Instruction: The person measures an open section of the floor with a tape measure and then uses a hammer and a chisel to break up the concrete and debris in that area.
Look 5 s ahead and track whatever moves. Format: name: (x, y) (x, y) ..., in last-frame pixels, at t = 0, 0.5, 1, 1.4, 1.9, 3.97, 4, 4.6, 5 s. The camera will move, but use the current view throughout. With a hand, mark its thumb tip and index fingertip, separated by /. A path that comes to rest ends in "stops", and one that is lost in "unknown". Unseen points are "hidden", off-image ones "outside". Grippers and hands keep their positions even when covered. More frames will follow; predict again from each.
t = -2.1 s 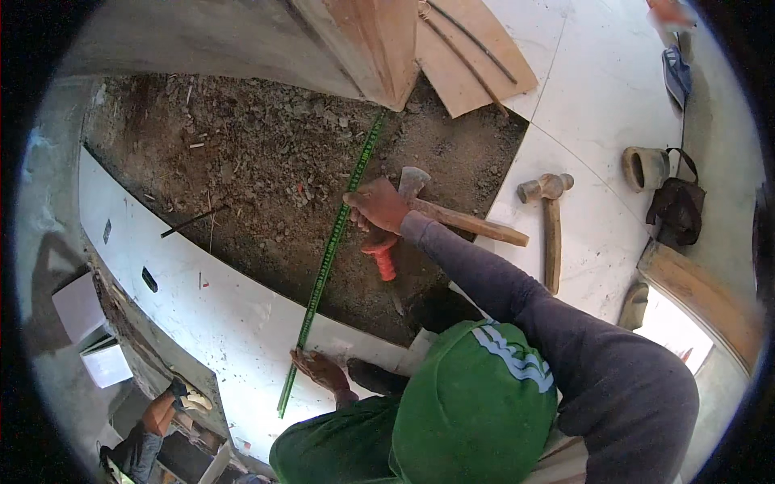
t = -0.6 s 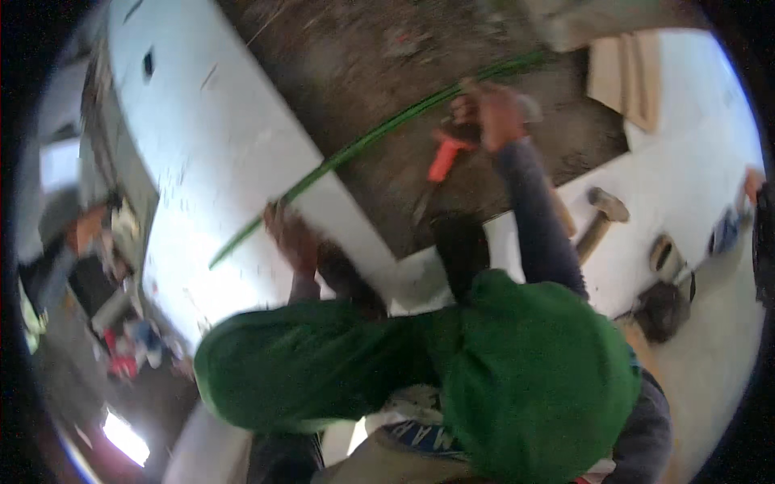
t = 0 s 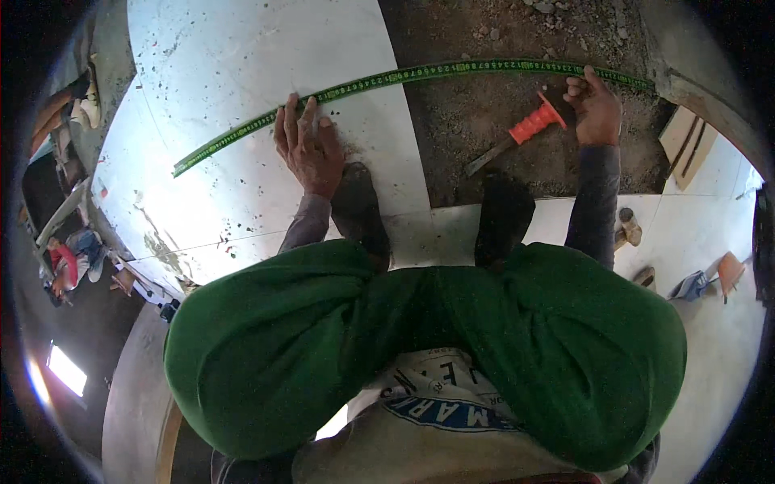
green measuring tape strip: (397, 77) (405, 77) (407, 76) (409, 76) (414, 78) (284, 36) stops
wooden-handled hatchet: (616, 189) (616, 189) (616, 189) (616, 189) (616, 189) (636, 112) (626, 113) (626, 109) (599, 110)
left hand: (325, 120)/(316, 101) (327, 120)/(319, 100) (327, 120)/(319, 100) (324, 119)/(315, 100) (322, 125)/(306, 107) (252, 173)/(232, 174) (254, 174)/(232, 174) (248, 177)/(230, 176) (247, 175)/(229, 176)
right hand: (591, 77)/(582, 68) (595, 81)/(591, 71) (600, 80)/(591, 70) (594, 83)/(582, 77) (574, 68)/(567, 73) (617, 134)/(633, 132) (614, 133)/(631, 129) (606, 128)/(627, 131) (611, 135)/(627, 133)

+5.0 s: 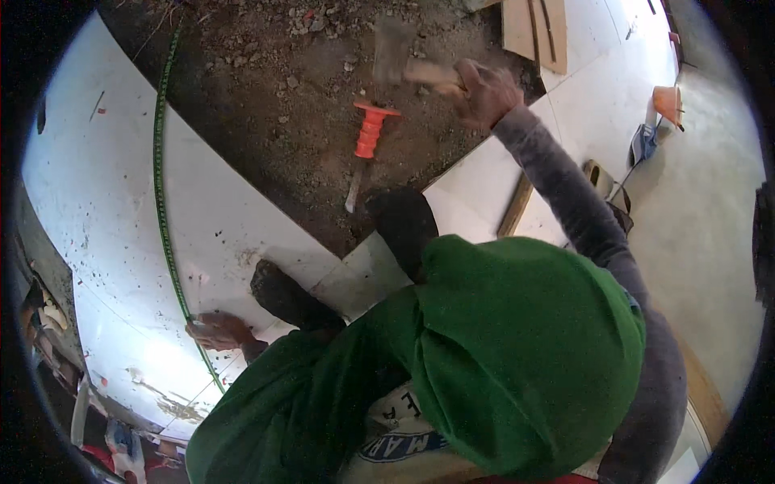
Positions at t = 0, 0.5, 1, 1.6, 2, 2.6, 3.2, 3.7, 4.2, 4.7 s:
wooden-handled hatchet: (426, 73) (459, 47) (464, 67) (462, 61) (470, 46) (470, 34) (459, 36) (464, 28) (414, 55) (456, 19)
right hand: (459, 84)/(473, 70) (461, 67)/(477, 61) (476, 78)/(489, 71) (472, 78)/(481, 64) (471, 78)/(487, 63) (473, 48)/(488, 54) (466, 53)/(477, 53) (458, 54)/(470, 49) (437, 64)/(452, 48) (448, 43)/(469, 40)

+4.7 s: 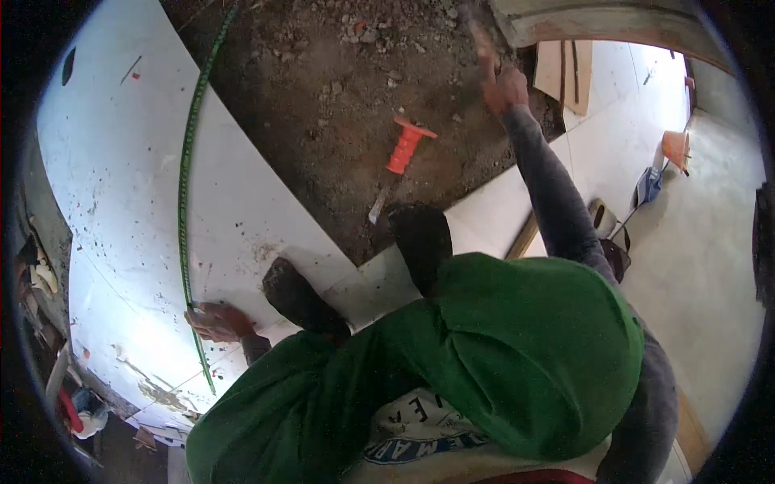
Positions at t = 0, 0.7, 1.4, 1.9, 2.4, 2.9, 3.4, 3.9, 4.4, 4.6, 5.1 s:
green measuring tape strip: (184, 173) (184, 208) (186, 196) (182, 201) (186, 196) (186, 196) (182, 181) (183, 177) (181, 181) stops
wooden-handled hatchet: (487, 51) (479, 91) (497, 45) (445, 40) (483, 36) (465, 76) (499, 73) (509, 82) (482, 52) (486, 43) (429, 60)
right hand: (476, 73)/(495, 72) (490, 108)/(503, 92) (497, 73)/(521, 87) (464, 69)/(492, 56) (473, 54)/(505, 65) (482, 100)/(499, 92) (505, 104)/(521, 108) (517, 117)/(531, 115) (490, 79)/(509, 83) (490, 70)/(506, 74) (452, 91)/(475, 92)

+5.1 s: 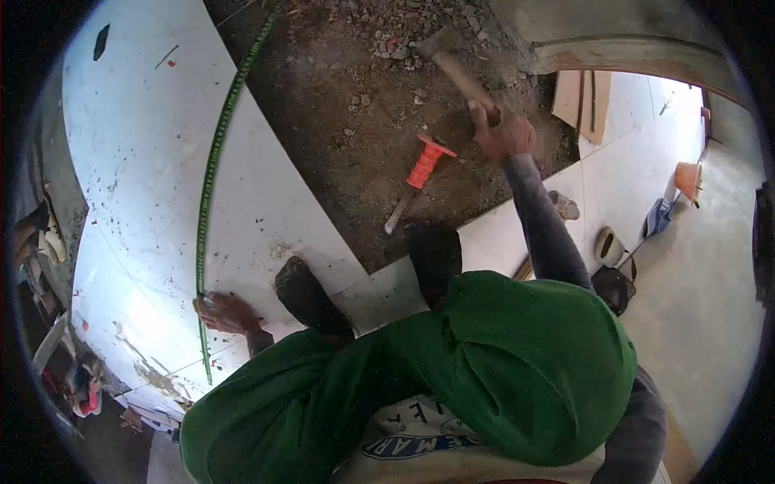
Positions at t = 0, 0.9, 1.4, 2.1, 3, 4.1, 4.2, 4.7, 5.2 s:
green measuring tape strip: (211, 169) (213, 156) (229, 176) (229, 171) (281, 189) (312, 153) (313, 153) (312, 152) (305, 156)
wooden-handled hatchet: (461, 79) (451, 88) (403, 46) (477, 142) (511, 175) stops
chisel with orange grip: (419, 177) (419, 177) (419, 177) (419, 177) (419, 177) (419, 177) (419, 177) (419, 177) (370, 157)
left hand: (216, 290)/(200, 295) (202, 284)/(195, 288) (209, 283)/(210, 284) (213, 265)/(209, 265) (238, 284)/(238, 283) (222, 228)/(216, 218) (223, 225)/(216, 217) (232, 216)/(222, 209) (233, 214)/(223, 206)
right hand: (480, 111)/(502, 115) (459, 122)/(481, 102) (387, 89)/(395, 54) (483, 176)/(492, 157) (351, 85)/(358, 94) (436, 95)/(428, 104) (440, 91)/(434, 101) (450, 91)/(437, 99) (354, 163)/(374, 145)

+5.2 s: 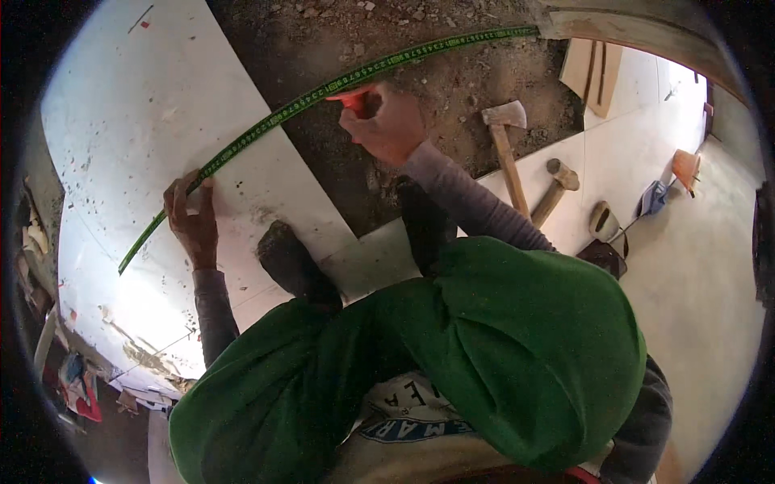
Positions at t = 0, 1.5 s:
chisel with orange grip: (361, 111) (391, 132)
right hand: (343, 117)/(365, 99) (468, 50)/(452, 45)

